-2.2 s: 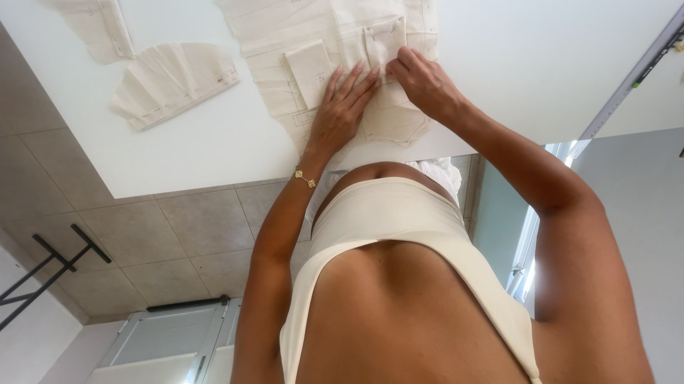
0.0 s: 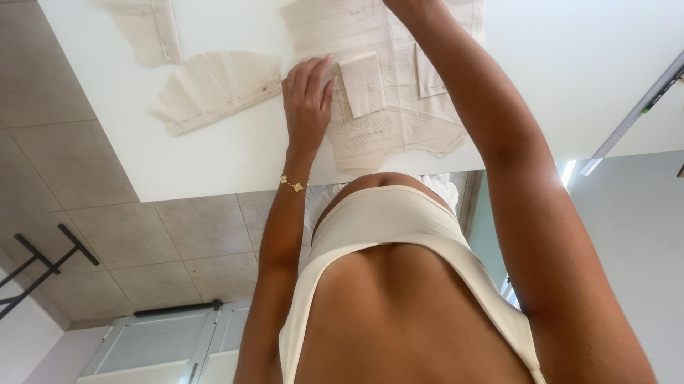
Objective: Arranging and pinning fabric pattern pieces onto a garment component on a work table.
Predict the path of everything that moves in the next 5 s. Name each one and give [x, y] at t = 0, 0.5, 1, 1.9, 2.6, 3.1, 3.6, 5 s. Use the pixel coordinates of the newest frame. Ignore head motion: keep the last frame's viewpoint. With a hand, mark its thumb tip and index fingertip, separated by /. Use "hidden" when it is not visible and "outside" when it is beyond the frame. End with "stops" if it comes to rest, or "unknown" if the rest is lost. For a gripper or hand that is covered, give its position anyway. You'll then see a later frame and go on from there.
large cream fabric bodice panel: [387, 77] [387, 77] [387, 77] [386, 89] [435, 85] [456, 71] [478, 85] [483, 82]
small cream fabric pocket with markings: [362, 85] [362, 85] [362, 85] [352, 92] [415, 111] [442, 102] [442, 102] [465, 107]
small cream fabric pocket: [429, 73] [429, 73] [429, 73] [430, 70] [471, 42] stops
left hand: [329, 77]/[328, 59] [326, 77]/[327, 59] [326, 79]/[324, 63] [332, 74]/[336, 74] [391, 114]/[388, 107] [391, 97]/[398, 80] [427, 121]/[432, 108] [447, 103]/[453, 100]

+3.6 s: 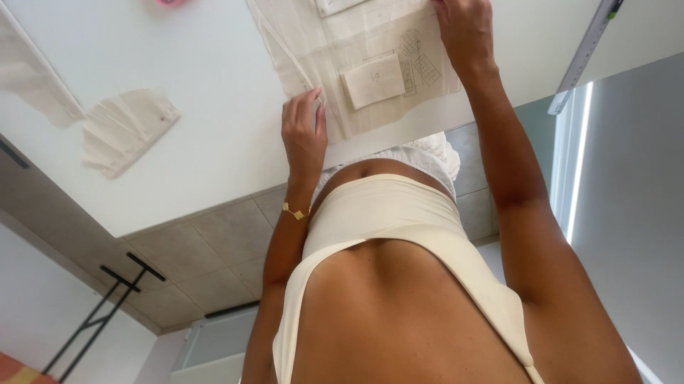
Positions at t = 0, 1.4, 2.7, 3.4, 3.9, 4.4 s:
small cream fabric pocket with markings: [373, 81] [365, 76] [376, 66] stops
left hand: [323, 104]/[319, 90] [340, 79]/[339, 75] [357, 85]/[358, 75] [341, 95]/[359, 82] [344, 95]/[358, 83] [342, 98]/[350, 86]

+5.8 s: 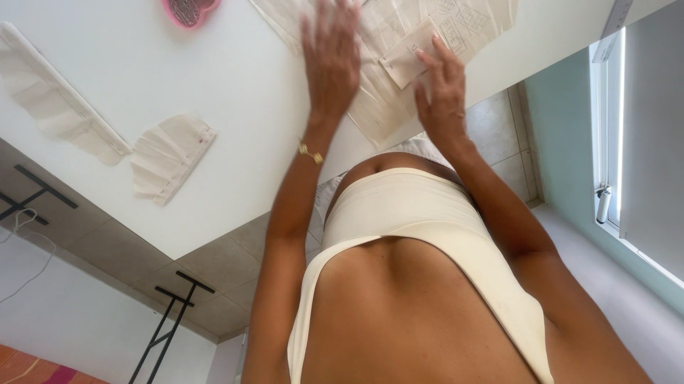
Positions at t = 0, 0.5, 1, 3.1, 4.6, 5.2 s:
large cream fabric bodice panel: [390, 37] [364, 42] [345, 65] [336, 54] [347, 63] [347, 60]
small cream fabric pocket with markings: [413, 54] [412, 33] [385, 51] [385, 44] [389, 46] [393, 47]
left hand: [349, 46]/[350, 8] [360, 135]/[343, 101] [353, 69]/[352, 46] [383, 67]/[376, 37] [352, 67]/[360, 45] [365, 63]/[374, 40]
right hand: [416, 78]/[418, 52] [412, 41]/[402, 36] [379, 28]/[378, 9] outside [388, 28]/[392, 32] [381, 23]/[390, 28]

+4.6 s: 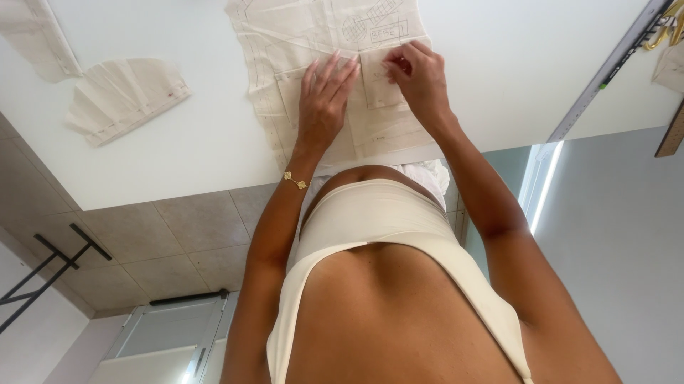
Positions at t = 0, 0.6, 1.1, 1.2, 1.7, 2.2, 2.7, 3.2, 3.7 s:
large cream fabric bodice panel: [340, 77] [341, 75] [339, 72] [339, 71] [343, 77] [346, 74] [429, 44] [386, 58] [381, 43]
small cream fabric pocket with markings: [382, 78] [385, 80] [386, 79] [386, 79] [387, 87] [388, 70] [418, 1] [342, 66] [348, 67]
left hand: [343, 82]/[358, 66] [356, 83]/[371, 68] [352, 82]/[370, 65] [351, 81]/[369, 65] [352, 84]/[370, 68] [344, 55]/[347, 20] [391, 112]/[382, 78] [314, 85]/[320, 73] [337, 83]/[336, 67]
right hand: [386, 63]/[388, 68] [381, 56]/[387, 63] [382, 48]/[384, 56] [383, 49]/[384, 56] [374, 60]/[379, 64] [369, 120]/[363, 90] [394, 35]/outside [349, 42]/[343, 33] [335, 35]/[333, 37]

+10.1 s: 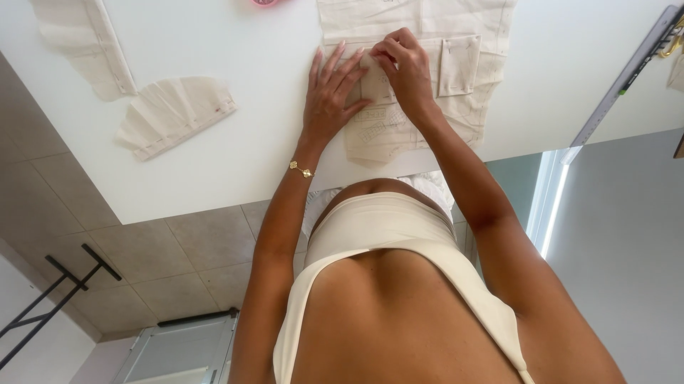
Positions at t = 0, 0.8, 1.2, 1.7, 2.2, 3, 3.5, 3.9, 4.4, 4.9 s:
large cream fabric bodice panel: [415, 69] [443, 68] [450, 65] [451, 65] [449, 65] [452, 63] [455, 67] [454, 71] [450, 69] [450, 65]
small cream fabric pocket with markings: [377, 78] [387, 75] [390, 73] stops
left hand: [376, 97]/[366, 63] [364, 47]/[338, 70] [371, 42]/[369, 55] [381, 46]/[371, 56] [379, 43]/[372, 53] [385, 43]/[375, 54] [387, 43]/[362, 62] [384, 50]/[374, 45] [384, 48]/[370, 40] [383, 43]/[369, 39]
right hand: [373, 54]/[373, 55] [382, 50]/[390, 47] [384, 47]/[397, 45] [391, 37]/[399, 39] [392, 48]/[392, 49] [400, 42]/[399, 52] [392, 44]/[394, 50] [393, 54]/[397, 54] [393, 54]/[403, 51] [393, 51]/[406, 47]

